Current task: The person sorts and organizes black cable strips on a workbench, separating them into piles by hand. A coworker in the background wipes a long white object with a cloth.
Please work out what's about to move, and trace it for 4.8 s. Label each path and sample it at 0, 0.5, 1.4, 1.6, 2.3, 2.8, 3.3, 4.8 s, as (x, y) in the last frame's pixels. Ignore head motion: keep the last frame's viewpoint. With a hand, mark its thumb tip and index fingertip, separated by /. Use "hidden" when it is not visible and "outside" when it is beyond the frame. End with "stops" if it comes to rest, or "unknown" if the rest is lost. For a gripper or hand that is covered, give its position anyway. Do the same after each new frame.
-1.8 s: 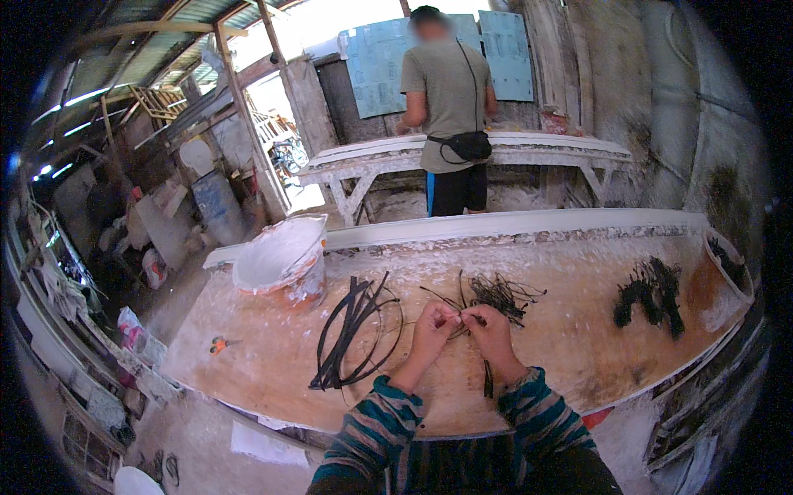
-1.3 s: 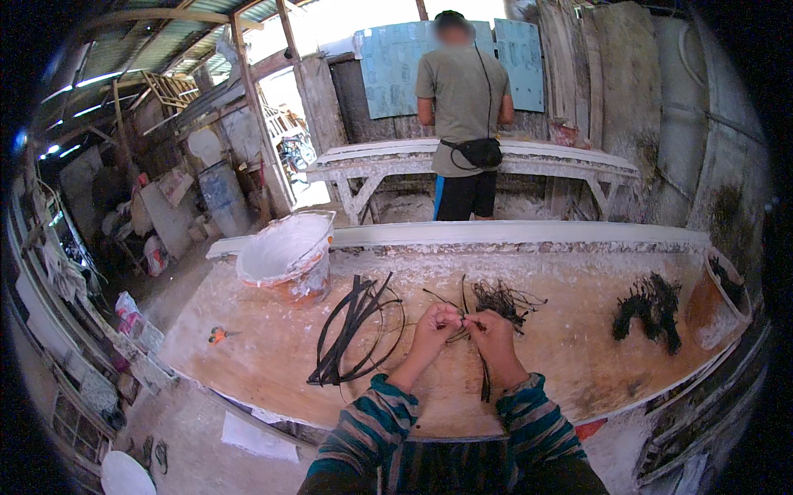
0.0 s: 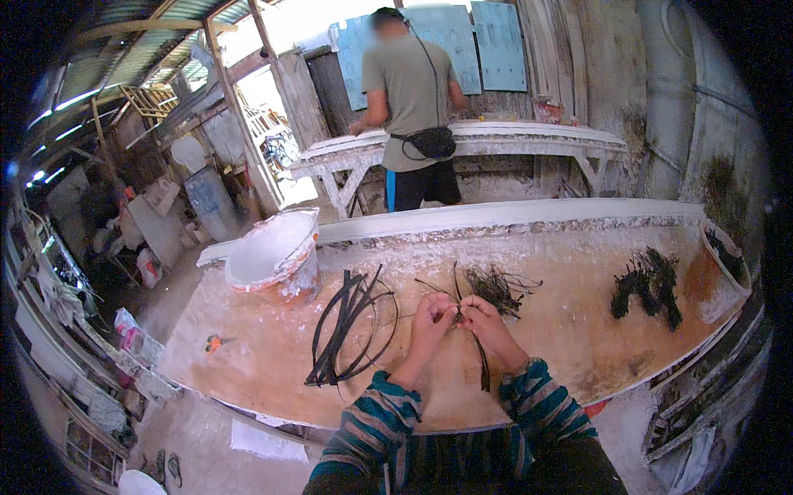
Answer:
right hand: (462, 307)/(459, 309) (465, 306)/(462, 304) (461, 309)/(455, 305) (461, 311)/(456, 307) (464, 309)/(463, 307) (460, 311)/(462, 305) (458, 314)/(464, 312) (447, 325)/(451, 318)

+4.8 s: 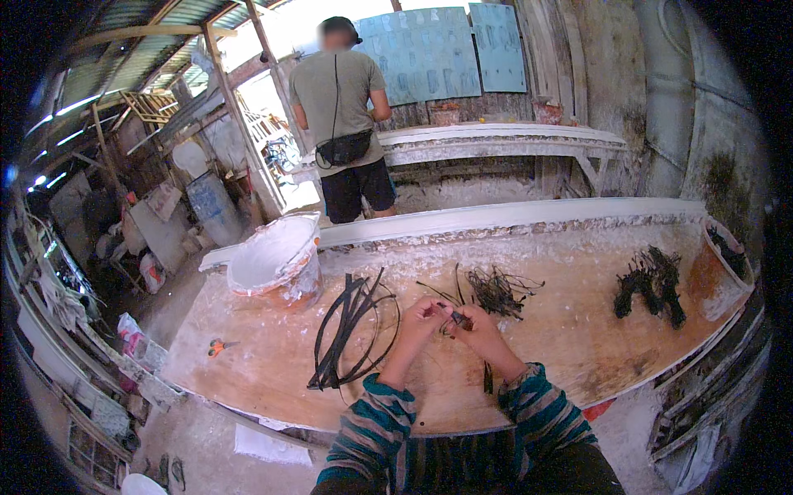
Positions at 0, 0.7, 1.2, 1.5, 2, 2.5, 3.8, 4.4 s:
black plastic strip: (455, 317) (459, 311) (453, 301) (454, 303) (466, 309) (434, 325) (442, 307) (451, 314)
left hand: (449, 308)/(448, 306) (457, 320)/(456, 300) (440, 306)/(437, 308) (445, 309)/(439, 314) (458, 319)/(449, 321) (423, 301)/(416, 304) (423, 298)/(420, 299) (440, 307)/(441, 305)
right hand: (449, 327)/(453, 320) (476, 300)/(473, 298) (481, 301)/(476, 300) (473, 313)/(478, 302) (492, 299)/(485, 292) (450, 346)/(445, 344) (462, 317)/(461, 318) (459, 332)/(463, 328)

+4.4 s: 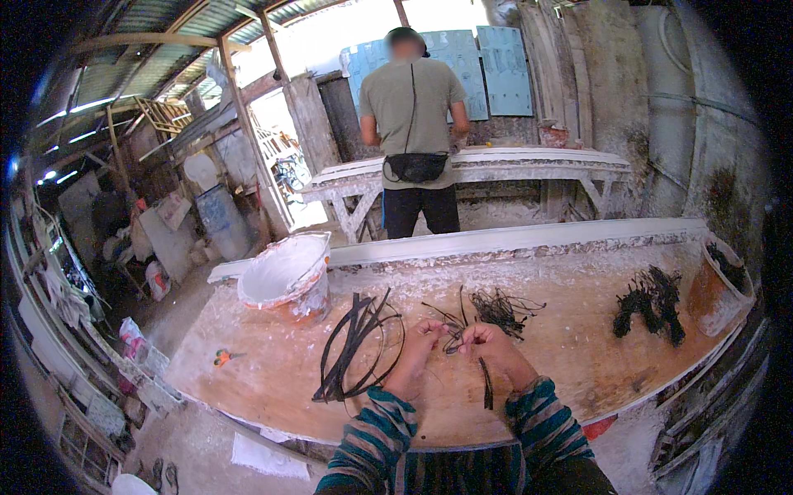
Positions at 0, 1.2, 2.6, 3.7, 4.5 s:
black plastic strip: (455, 333) (436, 341) (489, 328) (442, 339) (486, 330)
left hand: (444, 327)/(445, 325) (424, 322)/(426, 319) (482, 359)/(483, 357) (431, 323)/(428, 322) (483, 358)/(481, 361)
right hand: (462, 351)/(466, 347) (455, 361)/(442, 358) (498, 312)/(499, 309) (449, 361)/(453, 357) (489, 311)/(489, 309)

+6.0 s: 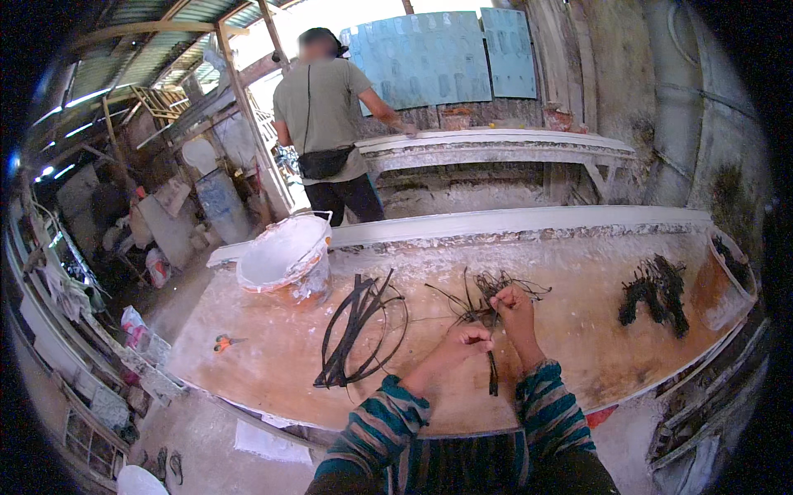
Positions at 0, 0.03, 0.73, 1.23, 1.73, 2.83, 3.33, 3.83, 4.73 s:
black plastic strip: (493, 321) (494, 320) (477, 306) (456, 305) (437, 322) (458, 315) (459, 310) (461, 306) (428, 300)
left hand: (486, 339)/(484, 340) (489, 341)/(488, 344) (458, 307)/(458, 309) (428, 293)/(431, 297) (417, 293)/(420, 297) (433, 306)/(433, 293) (444, 311)/(445, 304) (412, 291)/(414, 284) (372, 285)/(374, 273)
right hand: (492, 298)/(495, 299) (494, 298)/(496, 299) (496, 295)/(496, 293) (478, 310)/(479, 312) (451, 343)/(451, 343) (480, 331)/(486, 327) (476, 312)/(479, 309) (477, 310)/(471, 311) (473, 320)/(472, 314)

